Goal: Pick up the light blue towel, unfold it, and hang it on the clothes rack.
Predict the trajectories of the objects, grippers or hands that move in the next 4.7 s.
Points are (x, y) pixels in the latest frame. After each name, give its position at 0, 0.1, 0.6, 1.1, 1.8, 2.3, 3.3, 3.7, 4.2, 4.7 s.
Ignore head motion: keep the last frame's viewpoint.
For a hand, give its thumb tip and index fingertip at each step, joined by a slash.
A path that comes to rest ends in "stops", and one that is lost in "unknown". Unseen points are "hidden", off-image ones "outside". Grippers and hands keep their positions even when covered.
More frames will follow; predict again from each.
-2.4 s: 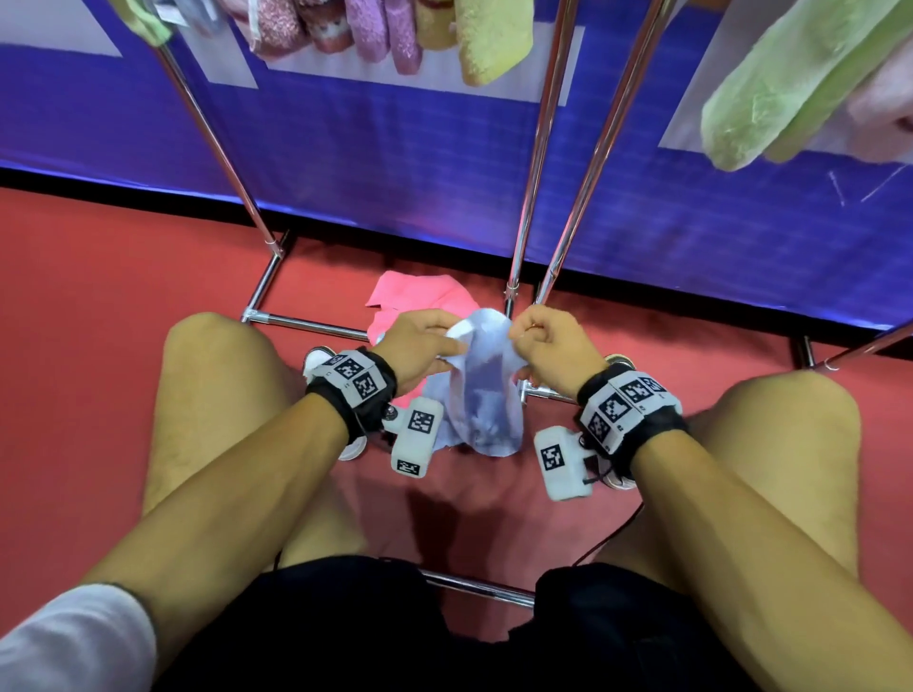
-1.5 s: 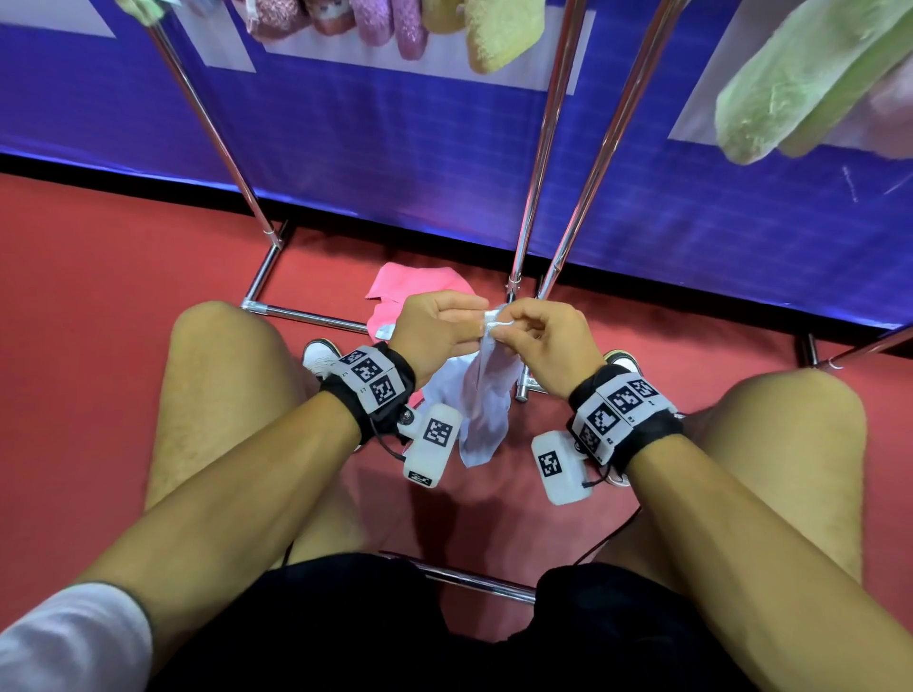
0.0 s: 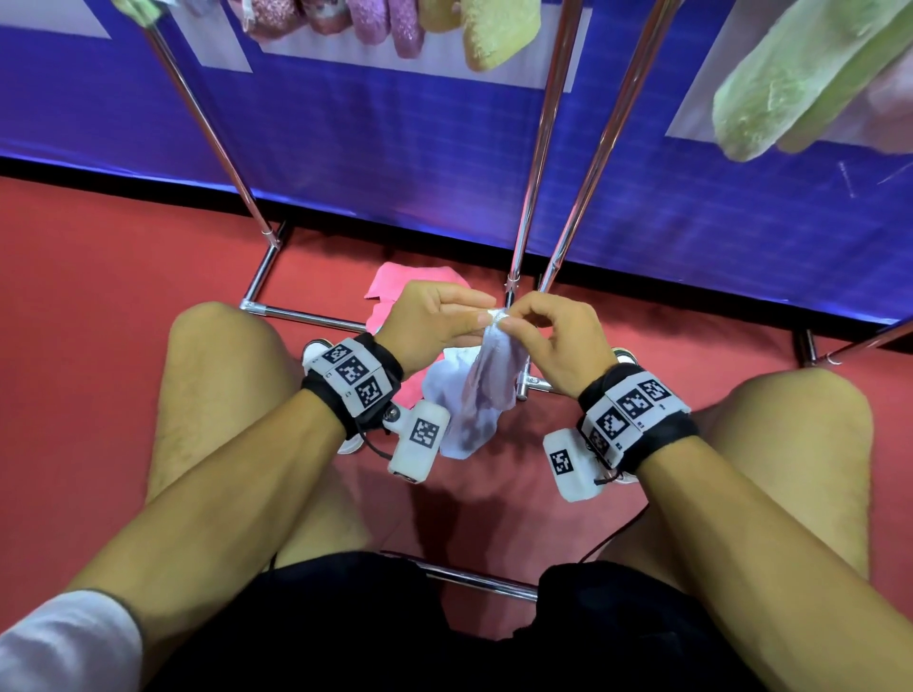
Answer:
light blue towel: (492, 371) (497, 370) (498, 371) (472, 336) (482, 341) (479, 372) (481, 376) (486, 359) (486, 338) (494, 237)
left hand: (486, 323)/(490, 307) (486, 322)/(489, 308) (498, 343)/(495, 316) (428, 268)/(420, 249) (434, 281)/(426, 268) (491, 321)/(480, 305) (497, 329)/(502, 306) (481, 319)/(480, 297) (470, 279)/(459, 261) (472, 67)/(459, 24)
right hand: (503, 318)/(508, 329) (502, 319)/(507, 328) (500, 321)/(514, 335) (535, 321)/(543, 323) (557, 294)/(566, 301) (516, 331)/(498, 320) (502, 321)/(515, 315) (523, 339)/(510, 298) (507, 283)/(511, 278) (553, 55)/(558, 60)

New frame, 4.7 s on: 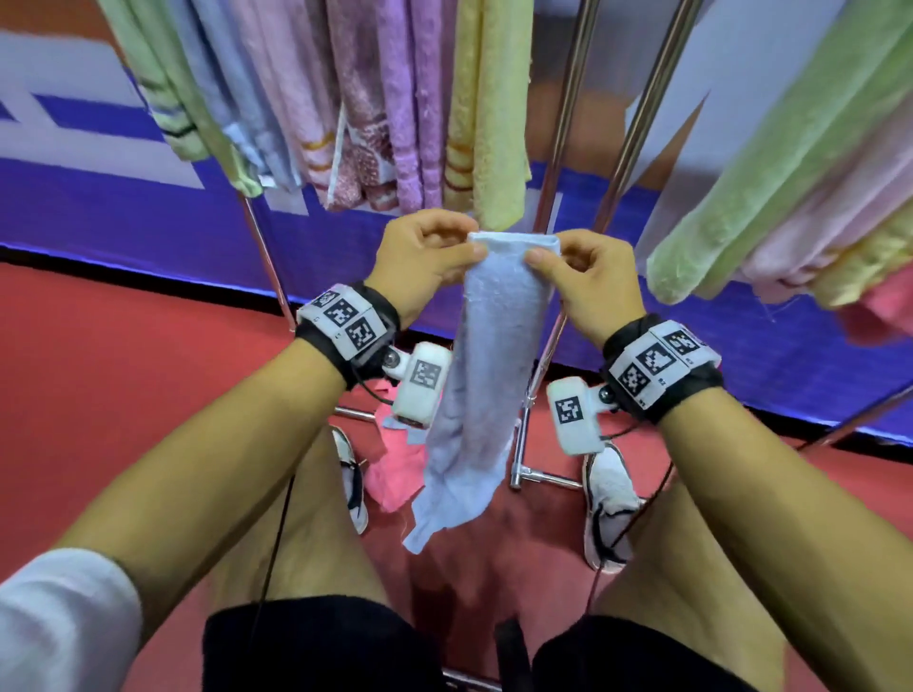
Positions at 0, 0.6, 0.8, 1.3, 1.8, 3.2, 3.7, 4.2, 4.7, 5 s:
light blue towel: (495, 357) (507, 187) (522, 159) (542, 90) (579, 15) outside (548, 39) outside outside outside
left hand: (482, 256)/(475, 236) outside outside outside outside outside outside outside outside outside
right hand: (531, 254)/(534, 256) outside outside outside outside outside outside outside outside outside

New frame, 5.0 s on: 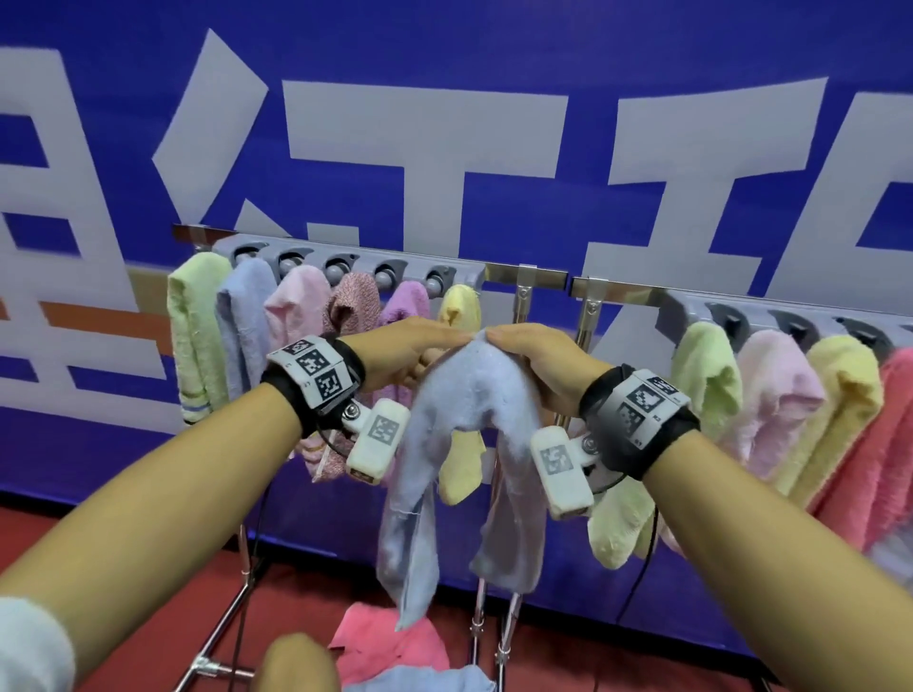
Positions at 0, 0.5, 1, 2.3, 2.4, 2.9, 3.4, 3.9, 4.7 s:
light blue towel: (471, 399) (484, 386) (471, 343) (475, 376) (473, 379) (464, 406) (459, 396) (463, 367) (465, 362)
left hand: (481, 336)/(480, 358) (462, 362)/(458, 291) (424, 289)/(416, 235) (434, 319)/(442, 285) (439, 340)/(440, 293) (411, 427)/(424, 367) (427, 503)/(445, 460) (370, 470)/(383, 447) (400, 506)/(412, 486)
right hand: (486, 338)/(467, 350) (481, 272)/(465, 296) (460, 227)/(446, 249) (477, 301)/(483, 320) (477, 316)/(490, 330) (454, 364)/(469, 313) (464, 404)/(459, 338) (455, 452)/(427, 419) (462, 465)/(450, 431)

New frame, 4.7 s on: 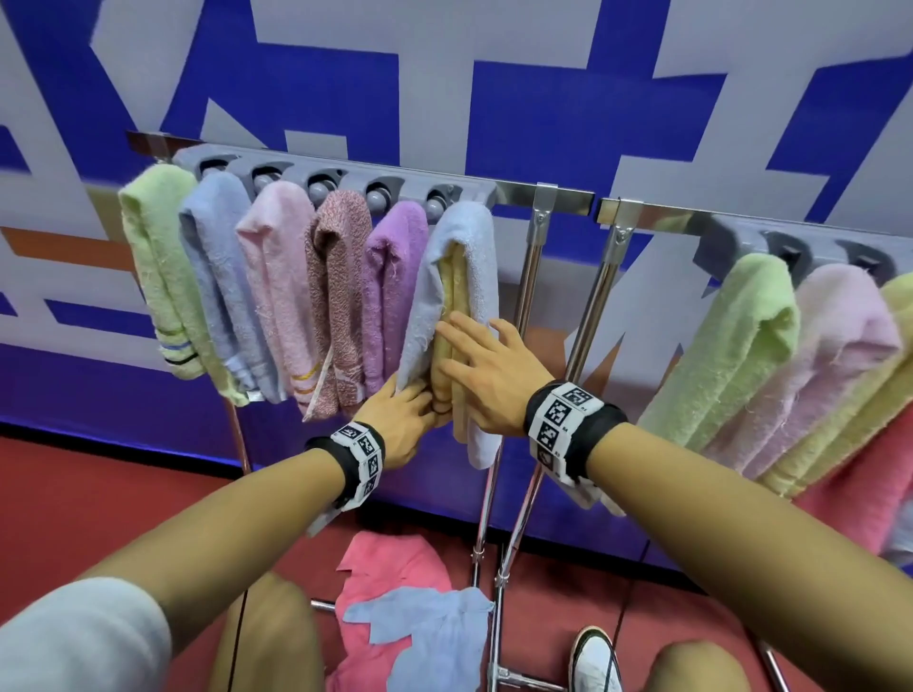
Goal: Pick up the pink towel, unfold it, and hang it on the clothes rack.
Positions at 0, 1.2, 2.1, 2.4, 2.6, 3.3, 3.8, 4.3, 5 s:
light blue towel: (471, 300) (475, 464) stops
light blue towel: (435, 635) (435, 635) (435, 635) (435, 635) (447, 622) (463, 611) (475, 668) (467, 687) outside
left hand: (401, 453)/(413, 432) (416, 583)/(417, 531) (416, 602)/(407, 576) (420, 630)/(408, 605) (423, 636)/(411, 609) (464, 603)/(461, 593) (468, 593)/(458, 590) (429, 632)/(433, 600) (463, 680)/(462, 645)
right hand: (466, 413)/(454, 377) (474, 622)/(464, 567) outside/(442, 675) outside outside (462, 607)/(462, 591) (486, 585)/(492, 585) (552, 657)/(533, 635) (478, 669)/(478, 666)

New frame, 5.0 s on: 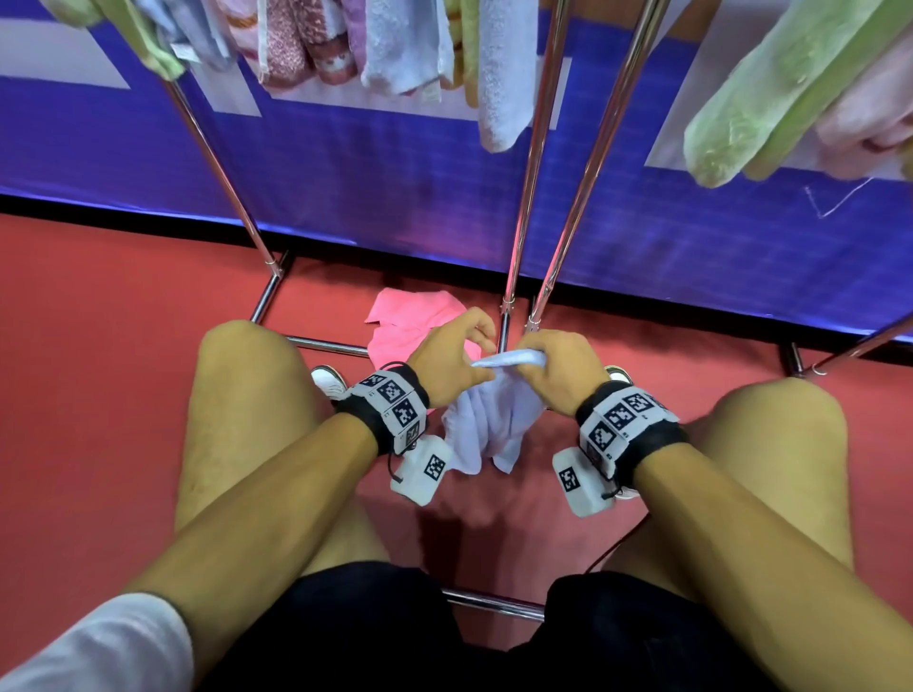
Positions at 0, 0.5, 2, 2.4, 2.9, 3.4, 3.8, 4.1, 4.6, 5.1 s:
light blue towel: (494, 407) (494, 373) (493, 406) (490, 406) (490, 408) (491, 409) (490, 393) (479, 378) (470, 393) (460, 370)
left hand: (492, 376)/(491, 344) (419, 348)/(427, 345) (492, 350)/(495, 332) (496, 343)/(503, 337) (510, 343)/(511, 351) (509, 350)/(518, 343) (483, 333)/(492, 320) (450, 303)/(460, 297) (471, 332)/(481, 331) (440, 294)/(450, 293)
right hand: (508, 364)/(508, 363) (564, 321)/(583, 343) (525, 369)/(503, 351) (508, 349)/(509, 355) (504, 351)/(507, 359) (504, 347)/(512, 361) (523, 377)/(521, 372) (537, 380)/(540, 388) (503, 379)/(487, 357) (503, 370)/(513, 368)

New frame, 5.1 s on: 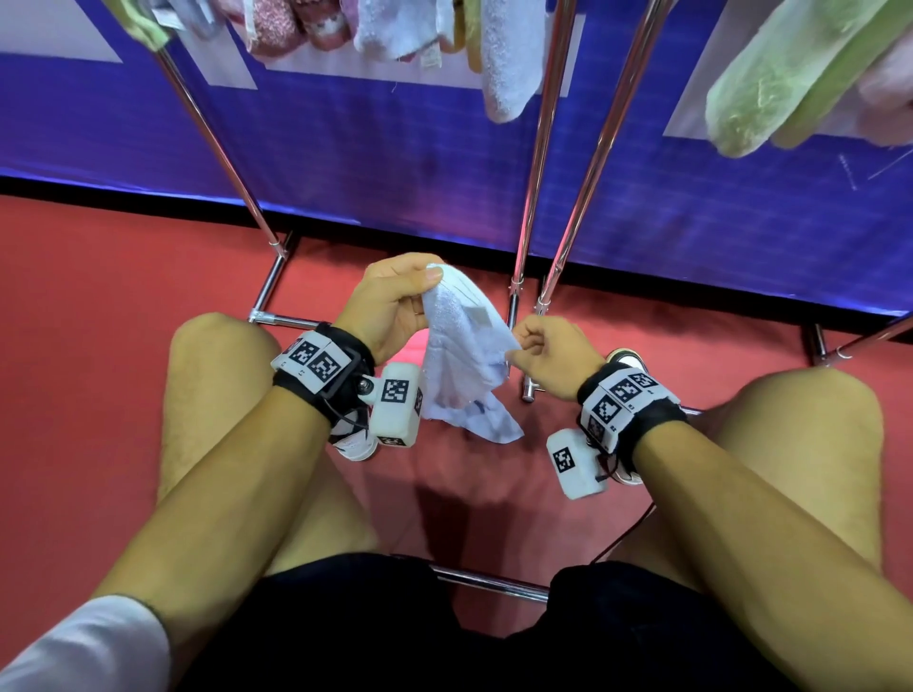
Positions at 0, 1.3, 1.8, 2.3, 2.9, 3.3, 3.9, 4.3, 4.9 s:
light blue towel: (465, 354) outside outside outside outside outside outside outside outside

